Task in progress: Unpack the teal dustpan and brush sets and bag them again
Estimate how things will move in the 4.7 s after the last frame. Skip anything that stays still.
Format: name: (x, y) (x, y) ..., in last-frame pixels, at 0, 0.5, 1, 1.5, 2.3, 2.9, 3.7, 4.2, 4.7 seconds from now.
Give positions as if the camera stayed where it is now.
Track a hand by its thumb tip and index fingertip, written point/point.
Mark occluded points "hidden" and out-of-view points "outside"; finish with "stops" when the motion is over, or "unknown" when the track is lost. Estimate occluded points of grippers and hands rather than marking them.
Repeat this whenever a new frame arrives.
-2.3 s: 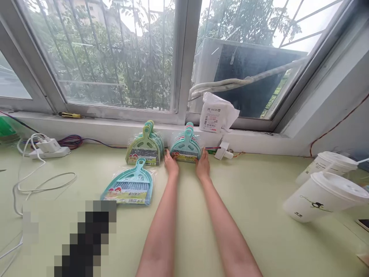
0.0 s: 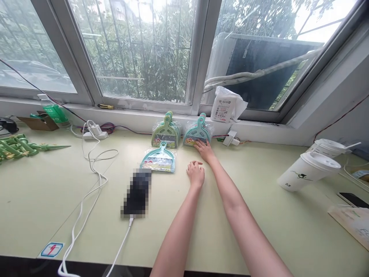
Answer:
teal dustpan: (159, 158) (159, 158) (169, 161) (209, 169) (207, 163) (218, 164) (218, 166) (219, 172) (218, 168)
teal hand brush: (160, 158) (160, 158) (171, 160) (209, 168) (207, 162) (217, 163) (218, 166) (218, 172) (248, 166)
colorful paper label card: (157, 165) (157, 165) (184, 173) (212, 181) (212, 175) (224, 174) (228, 173) (265, 183) (265, 183)
clear plastic bag: (159, 160) (159, 160) (168, 163) (209, 172) (207, 165) (217, 164) (169, 155) stops
left hand: (200, 169)/(202, 165) (189, 162)/(194, 157) (176, 164)/(176, 154) (202, 164)/(201, 162) (198, 162)/(192, 156) (206, 165)/(205, 163) (209, 164)/(208, 160) (209, 166)/(210, 162) (206, 163)/(206, 161)
right hand: (200, 149)/(193, 145) (188, 158)/(185, 157) (183, 164)/(181, 165) (226, 166)/(223, 163) (214, 175)/(213, 180) (226, 172)/(228, 170) (227, 172)/(229, 174) (243, 166)/(234, 169) (249, 166)/(242, 165)

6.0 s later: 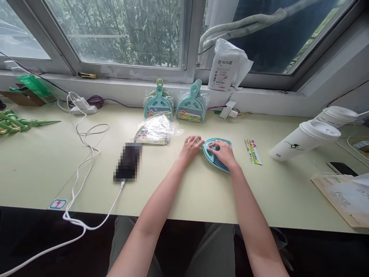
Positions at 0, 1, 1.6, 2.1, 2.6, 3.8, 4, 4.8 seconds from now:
black smartphone: (128, 162) (129, 163) (127, 206) (128, 206) (126, 207) (125, 209) (125, 209) (106, 161)
left hand: (198, 147)/(205, 143) (138, 175)/(108, 164) (133, 228)/(106, 213) (133, 229)/(107, 216) (133, 229)/(108, 216) (132, 230)/(109, 216) (133, 229)/(109, 216) (116, 170)/(100, 156)
right hand: (209, 148)/(209, 148) (215, 145)/(210, 139) (157, 175)/(147, 175) (159, 178)/(144, 181) (158, 177)/(144, 181) (162, 178)/(144, 179) (161, 178)/(143, 180) (238, 149)/(238, 138)

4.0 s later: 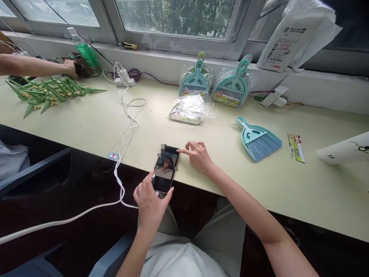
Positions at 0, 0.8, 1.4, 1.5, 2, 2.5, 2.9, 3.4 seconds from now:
teal dustpan: (259, 140) (259, 140) (241, 143) (238, 133) (222, 117) (217, 117) (223, 120) (233, 121)
teal hand brush: (259, 139) (259, 139) (240, 142) (238, 133) (222, 117) (217, 117) (222, 120) (231, 118)
colorful paper label card: (296, 148) (296, 148) (296, 148) (296, 148) (254, 131) (251, 134) (258, 130) (231, 128)
black smartphone: (165, 169) (148, 128) stops
left hand: (170, 186)/(153, 171) (154, 138)/(142, 124) (236, 131)/(233, 130) (235, 129)/(232, 123) (211, 118)/(208, 112) (209, 118)/(205, 111) (217, 121)/(211, 113) (226, 130)/(222, 117)
right hand: (193, 152)/(177, 151) (281, 139)/(283, 127) (255, 133)/(251, 129) (253, 131)/(249, 125) (266, 144)/(257, 138) (255, 138)/(250, 132) (264, 129)/(261, 128) (230, 131)/(232, 122)

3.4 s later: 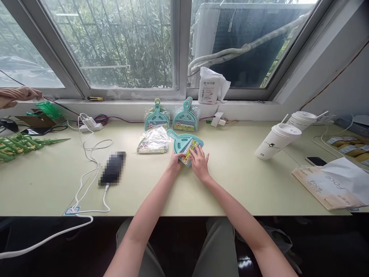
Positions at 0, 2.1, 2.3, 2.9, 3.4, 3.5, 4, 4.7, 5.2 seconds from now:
teal dustpan: (187, 147) (196, 143) (199, 140) (200, 142) (201, 140) (201, 140) (204, 141) (201, 141) (200, 142)
teal hand brush: (185, 145) (195, 141) (198, 138) (199, 140) (200, 139) (200, 139) (203, 140) (200, 139) (199, 140)
colorful paper label card: (190, 152) (198, 149) (202, 146) (205, 149) (204, 146) (205, 146) (209, 148) (205, 147) (204, 147)
clear plastic bag: (155, 138) (191, 131) (197, 136) (199, 140) (201, 139) (201, 139) (203, 141) (200, 141) (200, 142)
left hand: (186, 154)/(182, 144) (181, 140)/(182, 136) (191, 146)/(192, 143) (197, 152)/(195, 146) (199, 151)/(197, 146) (199, 153)/(197, 147) (201, 155)/(198, 147) (198, 152)/(196, 147) (195, 151)/(193, 145)
right hand: (189, 155)/(190, 147) (200, 150)/(200, 147) (202, 149)/(203, 147) (204, 151)/(206, 148) (204, 149)/(207, 146) (205, 150)/(207, 146) (211, 144)/(210, 146) (203, 150)/(206, 146) (203, 150)/(206, 146)

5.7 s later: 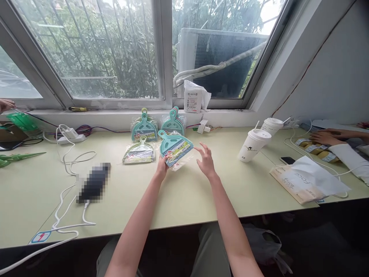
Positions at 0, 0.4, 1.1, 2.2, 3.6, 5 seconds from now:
teal dustpan: (175, 148) (182, 153) (184, 146) (172, 128) stops
teal hand brush: (174, 146) (181, 152) (185, 145) (172, 126) stops
colorful paper label card: (178, 153) (183, 160) (184, 155) (172, 135) (173, 137) (174, 138)
clear plastic bag: (176, 151) (182, 155) (184, 148) (173, 129) stops
black smartphone: (94, 183) (94, 183) (94, 183) (94, 183) (94, 183) (103, 195)
left hand: (169, 156)/(167, 151) (175, 160)/(175, 156) (172, 158)/(173, 155) (163, 136)/(162, 133) (163, 134)/(158, 128) (107, 210)/(84, 205)
right hand: (197, 158)/(194, 149) (194, 155)/(194, 157) (193, 156)/(196, 154) (181, 137)/(186, 127) (179, 135)/(186, 125) (183, 165)/(181, 155)

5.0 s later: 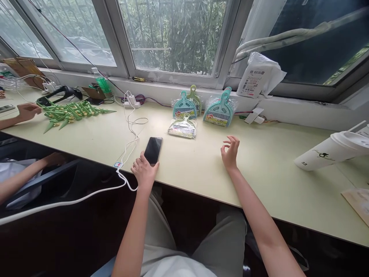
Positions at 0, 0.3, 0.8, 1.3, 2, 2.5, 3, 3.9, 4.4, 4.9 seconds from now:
bagged green dustpan and brush set: (182, 129) (182, 129) (182, 129) (185, 126) (214, 146) stops
black smartphone: (152, 151) (158, 159) (158, 158) (157, 158) (157, 158) (159, 157) (162, 167) (164, 174) (164, 174) (169, 168)
left hand: (156, 162)/(143, 153) (161, 171)/(148, 161) (164, 166)/(150, 155) (186, 134)/(188, 131) (212, 148)/(211, 142) (164, 162)/(142, 148) (166, 177)/(152, 162) (170, 185)/(155, 173) (169, 185)/(155, 173) (173, 178)/(160, 165)
right hand: (224, 148)/(226, 136) (224, 147)/(226, 136) (222, 145)/(223, 138) (223, 144)/(221, 138) (221, 144)/(224, 138) (221, 144)/(224, 138) (223, 143)/(229, 137) (171, 163)/(168, 158) (177, 160)/(178, 151) (181, 153)/(178, 151)

